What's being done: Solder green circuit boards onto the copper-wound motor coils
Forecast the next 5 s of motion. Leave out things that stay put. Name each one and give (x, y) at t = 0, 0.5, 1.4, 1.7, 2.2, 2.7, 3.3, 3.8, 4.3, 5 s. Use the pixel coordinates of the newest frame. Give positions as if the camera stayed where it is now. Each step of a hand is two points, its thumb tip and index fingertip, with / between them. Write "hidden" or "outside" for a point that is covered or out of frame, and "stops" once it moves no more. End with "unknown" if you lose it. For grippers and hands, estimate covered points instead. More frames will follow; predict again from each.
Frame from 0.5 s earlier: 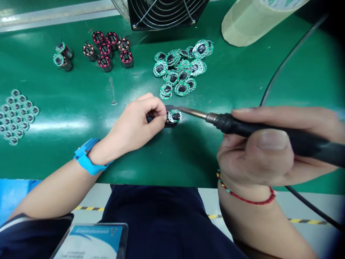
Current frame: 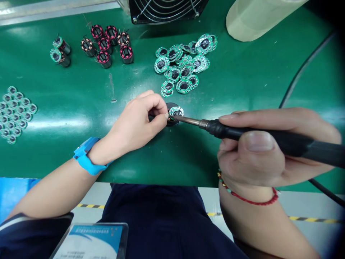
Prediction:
black and gray soldering iron: (261, 139) (237, 130) (210, 121) (213, 121) (214, 130) (195, 128) (222, 119) (225, 121) (211, 129) (209, 117)
round green circuit board: (176, 113) (175, 113) (182, 116) (186, 115) (181, 124) (171, 122) (63, 82) (54, 75) (44, 66) (44, 66)
copper-wound motor coil: (170, 120) (170, 120) (167, 114) (160, 110) hidden hidden (65, 88) (59, 81) (53, 72) (53, 72)
copper-wound motor coil: (88, 47) (88, 47) (88, 47) (88, 47) (88, 47) (88, 47) (88, 47) (88, 62) (158, 122) (183, 126)
left hand: (159, 116)/(162, 121) (159, 116)/(162, 121) (171, 118)/(172, 115) (169, 116)/(165, 112) (180, 112)/(184, 114) (175, 113)/(186, 123) (67, 81)/(57, 77) (92, 71)/(89, 61) (156, 132)/(148, 125) (176, 118)/(158, 133)

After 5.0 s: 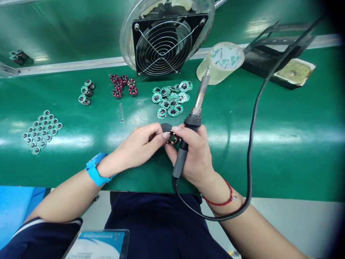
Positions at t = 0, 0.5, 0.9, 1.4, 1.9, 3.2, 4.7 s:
black and gray soldering iron: (188, 133) (186, 138) (181, 140) (185, 131) (199, 129) (186, 143) (180, 138)
copper-wound motor coil: (173, 138) (169, 135) (165, 136) (165, 131) (168, 129) (164, 143) hidden
round green circuit board: (162, 112) (162, 112) (162, 112) (162, 112) (163, 113) (164, 136) (165, 133)
left hand: (169, 134)/(157, 144) (157, 120)/(154, 133) (161, 126)/(153, 133) (155, 115)/(155, 114) (162, 113)/(163, 110) (165, 139)/(156, 140) (162, 130)/(161, 132)
right hand: (168, 140)/(170, 128) (166, 141)/(170, 128) (167, 143)/(164, 131) (169, 137)/(171, 119) (180, 131)/(184, 113) (163, 150)/(167, 134) (168, 139)/(163, 123)

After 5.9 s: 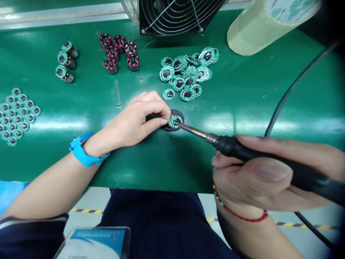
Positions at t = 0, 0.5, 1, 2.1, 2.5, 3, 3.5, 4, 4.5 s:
black and gray soldering iron: hidden hidden (256, 136) (201, 138) (232, 141) (244, 141) (259, 140) (191, 130) (197, 135)
left hand: (165, 120)/(166, 126) (165, 120)/(165, 125) (164, 119)/(165, 125) (164, 118)/(164, 123) (160, 118)/(162, 123) (160, 117)/(162, 122) (160, 117)/(162, 122) (154, 121)/(160, 120) (165, 121)/(165, 125)

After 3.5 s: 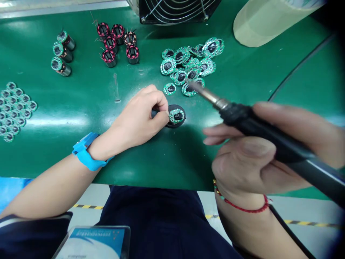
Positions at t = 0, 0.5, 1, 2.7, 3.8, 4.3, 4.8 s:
black and gray soldering iron: (270, 135) (193, 126) (199, 131) hidden (226, 126) (216, 137) (215, 120)
copper-wound motor coil: (171, 122) (168, 117) hidden (170, 118) (170, 110) hidden hidden
round green circuit board: (176, 116) (176, 118) (175, 117) (175, 116) (195, 115) (182, 124) (157, 101)
left hand: (160, 113)/(162, 118) (154, 117)/(160, 115) (165, 117)/(165, 121) (158, 115)/(162, 122) (179, 119)/(178, 112) (179, 113)/(194, 114) (153, 104)/(154, 93)
right hand: (240, 136)/(278, 93) (175, 125)/(170, 103) (176, 131)/(175, 108) unknown

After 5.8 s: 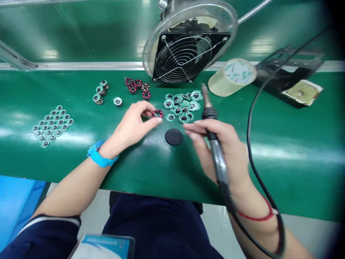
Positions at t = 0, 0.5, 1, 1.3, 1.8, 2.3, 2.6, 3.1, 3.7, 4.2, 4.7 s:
black and gray soldering iron: (213, 140) (187, 134) (201, 133) (212, 127) (187, 138) (207, 133) (210, 133) (199, 133) (198, 144) (203, 138) (196, 139)
red copper-wound motor coil: (157, 114) (176, 138) (182, 136) (193, 130) (176, 137) (179, 136) (179, 136) (172, 138) (174, 139) stops
round green circuit board: (170, 117) (170, 117) (170, 117) (170, 117) (170, 117) (175, 119) (188, 134) (182, 136) (178, 140) stops
left hand: (157, 119)/(153, 115) (170, 131)/(165, 139) (178, 128)/(170, 138) (170, 129)/(163, 136) (161, 122)/(162, 121) (174, 119)/(174, 118) (185, 130)/(184, 120) (171, 142)/(172, 136) (172, 137)/(172, 139) stops
right hand: (188, 138)/(191, 122) (174, 142)/(170, 128) (177, 140)/(182, 126) (184, 137)/(195, 118) (173, 143)/(175, 126) (186, 138)/(196, 119) (187, 139)/(199, 121) (181, 143)/(189, 120) (183, 148)/(181, 132) (183, 141)/(188, 127) (178, 139)/(182, 126)

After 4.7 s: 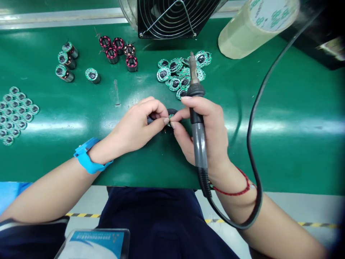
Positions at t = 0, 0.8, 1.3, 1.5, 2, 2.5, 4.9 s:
black and gray soldering iron: (197, 121) hidden hidden hidden (209, 121) (192, 123) hidden

